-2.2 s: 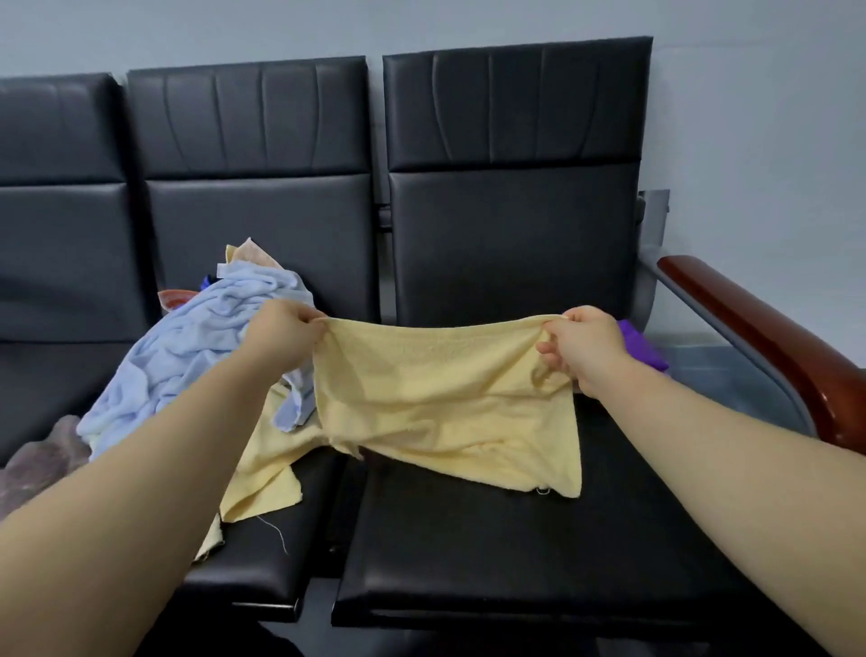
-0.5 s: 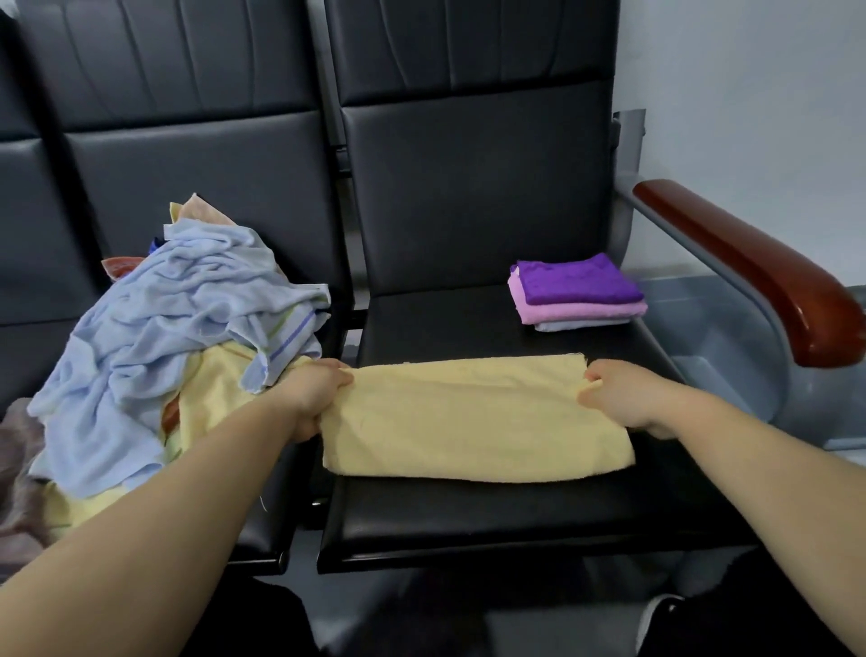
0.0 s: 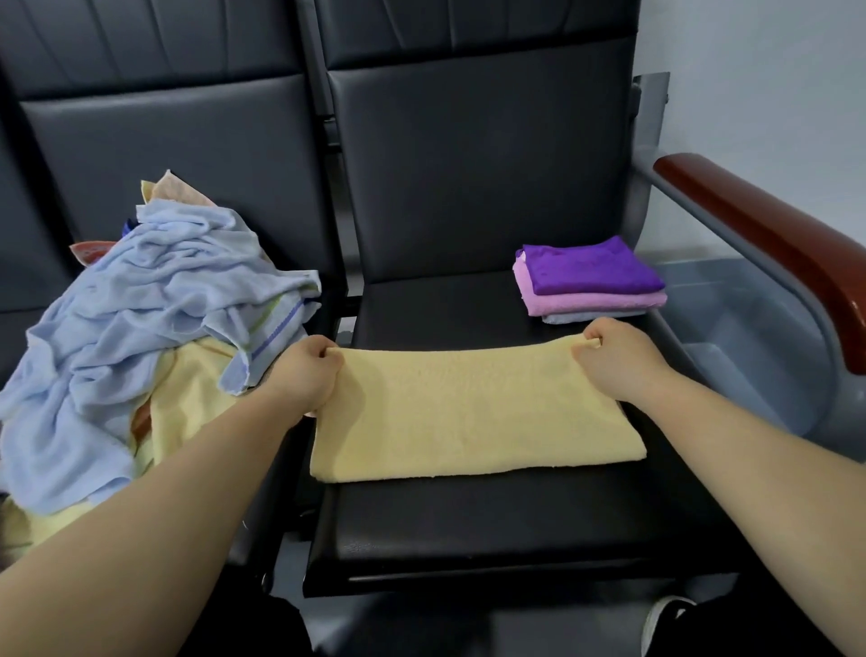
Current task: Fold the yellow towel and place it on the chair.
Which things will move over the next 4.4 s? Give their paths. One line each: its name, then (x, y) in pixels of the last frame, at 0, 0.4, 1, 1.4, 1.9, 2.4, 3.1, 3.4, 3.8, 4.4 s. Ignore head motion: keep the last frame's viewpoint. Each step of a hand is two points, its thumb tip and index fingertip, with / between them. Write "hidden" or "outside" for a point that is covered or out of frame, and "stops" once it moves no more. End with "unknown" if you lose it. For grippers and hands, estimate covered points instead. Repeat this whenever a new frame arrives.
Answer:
yellow towel: (471, 410) (473, 407) (474, 407) (476, 410) (479, 413) (477, 413) (466, 463) (462, 440) (454, 414) (452, 417)
left hand: (332, 349)/(342, 357) (341, 352)/(345, 362) (433, 391)/(415, 386) (440, 382)/(448, 354) (468, 461)/(448, 397) (478, 503)/(481, 488) (388, 437)/(390, 430) (381, 382)/(380, 378) (377, 365)/(375, 356) (390, 392)/(362, 401)
right hand: (586, 347)/(589, 356) (575, 341)/(580, 340) (516, 381)/(514, 374) (518, 408)/(523, 424) (515, 429)/(506, 411) (519, 430)/(513, 452) (516, 424)/(503, 421) (510, 377)/(498, 363) (495, 359)/(493, 343) (481, 382)/(510, 397)

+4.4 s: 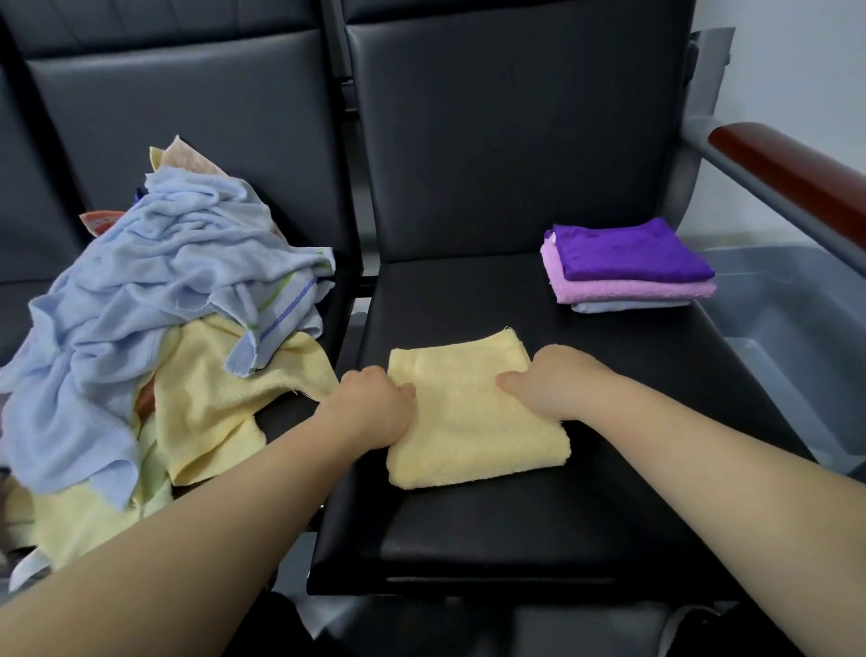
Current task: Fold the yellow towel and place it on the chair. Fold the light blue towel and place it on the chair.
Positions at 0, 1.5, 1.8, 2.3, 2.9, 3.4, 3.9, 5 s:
yellow towel: (471, 412) (636, 224) (623, 238) stops
light blue towel with stripes: (223, 298) (223, 298) (223, 298) (218, 282) (294, 243) (334, 340) (352, 314) (511, 345)
left hand: (405, 380)/(376, 388) (480, 247)/(462, 251) (290, 264)/(279, 268) (176, 291)/(164, 280) (236, 285)/(225, 287) (251, 326)/(242, 310) (295, 298)/(298, 294) (462, 341)/(459, 343)
right hand: (503, 374)/(535, 391) (564, 250)/(591, 245) (348, 298)/(362, 278) (236, 318)/(241, 317) (228, 114)/(220, 142) (297, 321)/(341, 305) (384, 143)/(377, 176) (524, 404)/(560, 403)

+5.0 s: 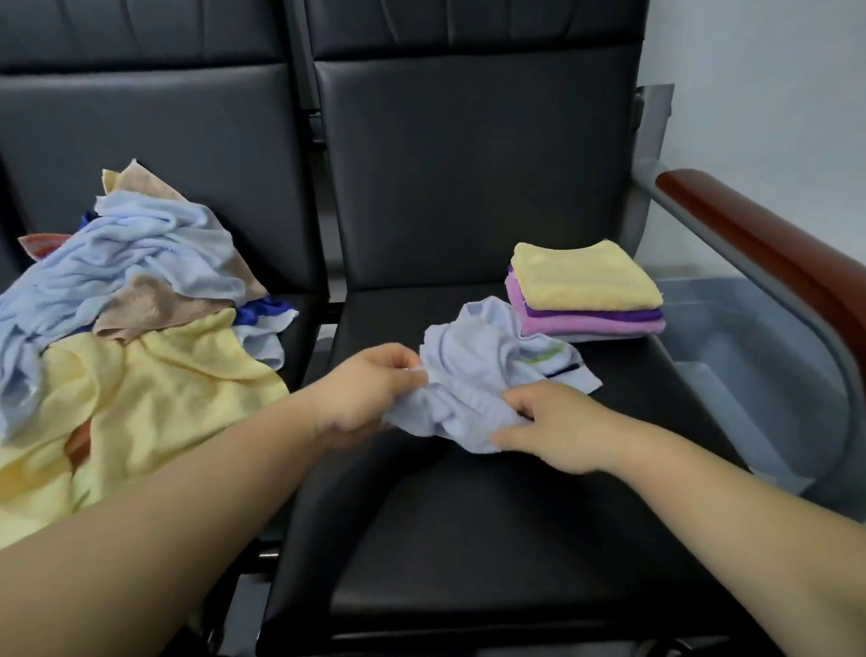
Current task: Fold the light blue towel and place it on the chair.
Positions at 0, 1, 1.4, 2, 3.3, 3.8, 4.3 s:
light blue towel with stripes: (476, 377) (453, 389) (456, 384) (455, 371) (429, 367) (440, 358) (446, 361)
left hand: (427, 375)/(423, 378) (406, 312)/(395, 335) (418, 372)/(389, 378) (409, 344)/(405, 342) (410, 322)/(410, 315) (399, 311)/(409, 305) (389, 310)/(409, 308)
right hand: (489, 439)/(524, 437) (472, 374)/(496, 383) (494, 364)/(536, 369) (470, 380)/(475, 357) (476, 421)/(490, 405) (458, 392)/(453, 357) (461, 393)/(441, 343)

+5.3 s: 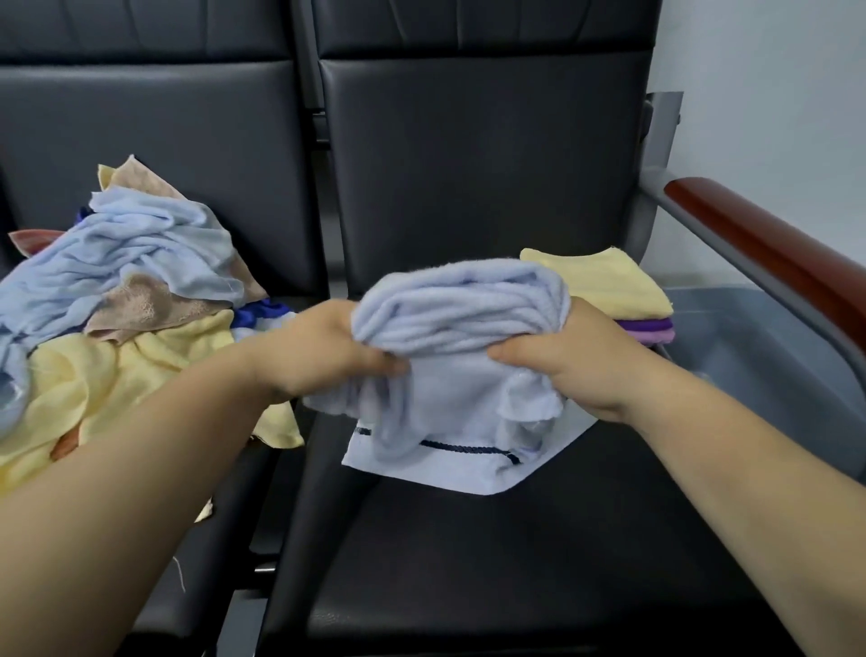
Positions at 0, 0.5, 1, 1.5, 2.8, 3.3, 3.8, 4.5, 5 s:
light blue towel with stripes: (457, 368) (459, 375) (462, 391) (458, 385) (444, 431) (451, 475) (456, 474) stops
left hand: (401, 366)/(392, 375) (410, 386)/(378, 393) (414, 413)/(383, 403) (418, 382)/(412, 368) (400, 418)/(345, 414) (363, 386)/(347, 432) (343, 395)/(341, 398) (346, 400)/(340, 405) (343, 387)/(334, 399)
right hand: (483, 353)/(464, 315) (494, 360)/(473, 333) (501, 362)/(505, 365) (508, 402)/(513, 392) (517, 433)/(537, 414) (492, 427)/(532, 455) (524, 422)/(532, 416) (541, 418)/(542, 410) (544, 376)/(547, 379)

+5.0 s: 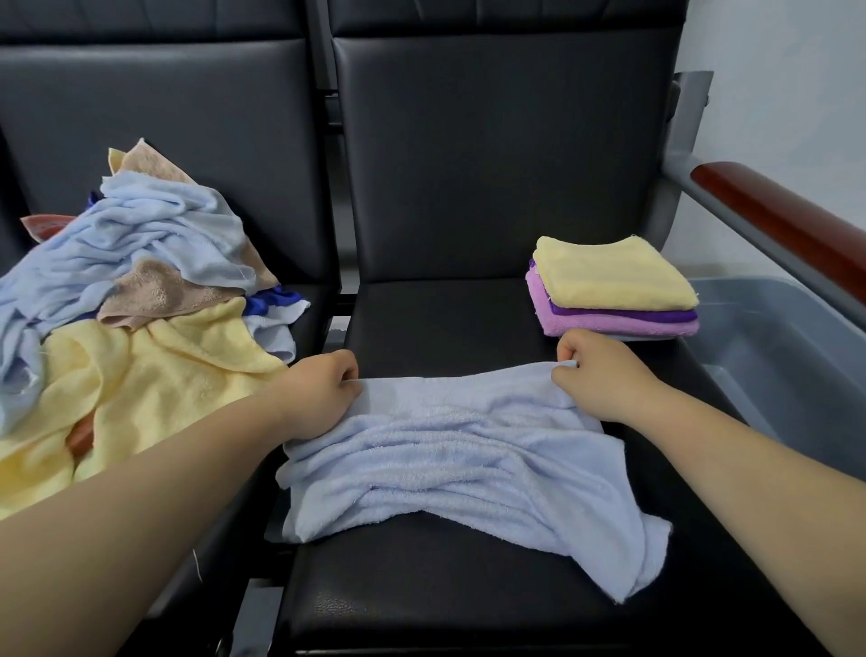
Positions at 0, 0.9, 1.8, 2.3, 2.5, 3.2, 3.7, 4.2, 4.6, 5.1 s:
light blue towel with stripes: (471, 461) (470, 462) (436, 426) (383, 207) (441, 336) (450, 465) (461, 447) (461, 438) (459, 433) (464, 428)
left hand: (356, 377)/(347, 389) (358, 380)/(339, 385) (278, 335)/(269, 355) (169, 136)/(184, 158) (262, 328)/(256, 350) (288, 401)/(296, 417) (307, 375)/(315, 388) (315, 357)/(322, 368) (325, 354)/(322, 364) (372, 381)/(353, 364)
right hand: (562, 368)/(565, 371) (555, 383)/(569, 381) (545, 340)/(551, 348) (639, 125)/(628, 133) (598, 310)/(604, 330) (555, 407)/(582, 410) (590, 382)/(609, 395) (577, 359)/(587, 376) (568, 351)/(575, 353) (548, 375)/(556, 352)

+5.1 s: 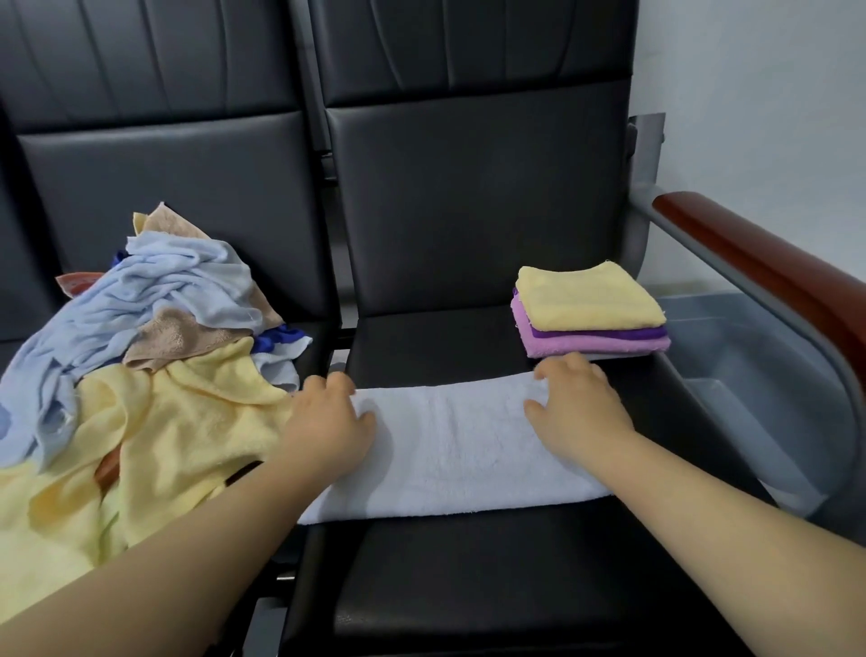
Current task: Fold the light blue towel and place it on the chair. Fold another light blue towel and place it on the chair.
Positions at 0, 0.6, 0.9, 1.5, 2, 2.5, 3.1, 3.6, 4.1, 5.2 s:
light blue towel with stripes: (453, 447) (471, 454) (468, 455) (453, 433) (442, 487) (442, 453) (442, 444) (463, 394) (590, 247) (566, 272)
left hand: (367, 407)/(350, 392) (422, 416)/(420, 380) (438, 471)/(427, 428) (431, 452)/(419, 453) (381, 469)/(378, 464) (370, 390)/(371, 387) (383, 403)/(362, 407) (396, 355)/(391, 368) (522, 235)/(517, 244) (199, 366)/(186, 354)
right hand: (527, 393)/(535, 372) (508, 470)/(506, 486) (507, 475)/(492, 475) (486, 514)/(532, 500) (517, 461)/(504, 462) (492, 377)/(496, 365) (492, 396)/(518, 409) (506, 365)/(518, 373) (630, 232)/(639, 246) (288, 372)/(300, 355)

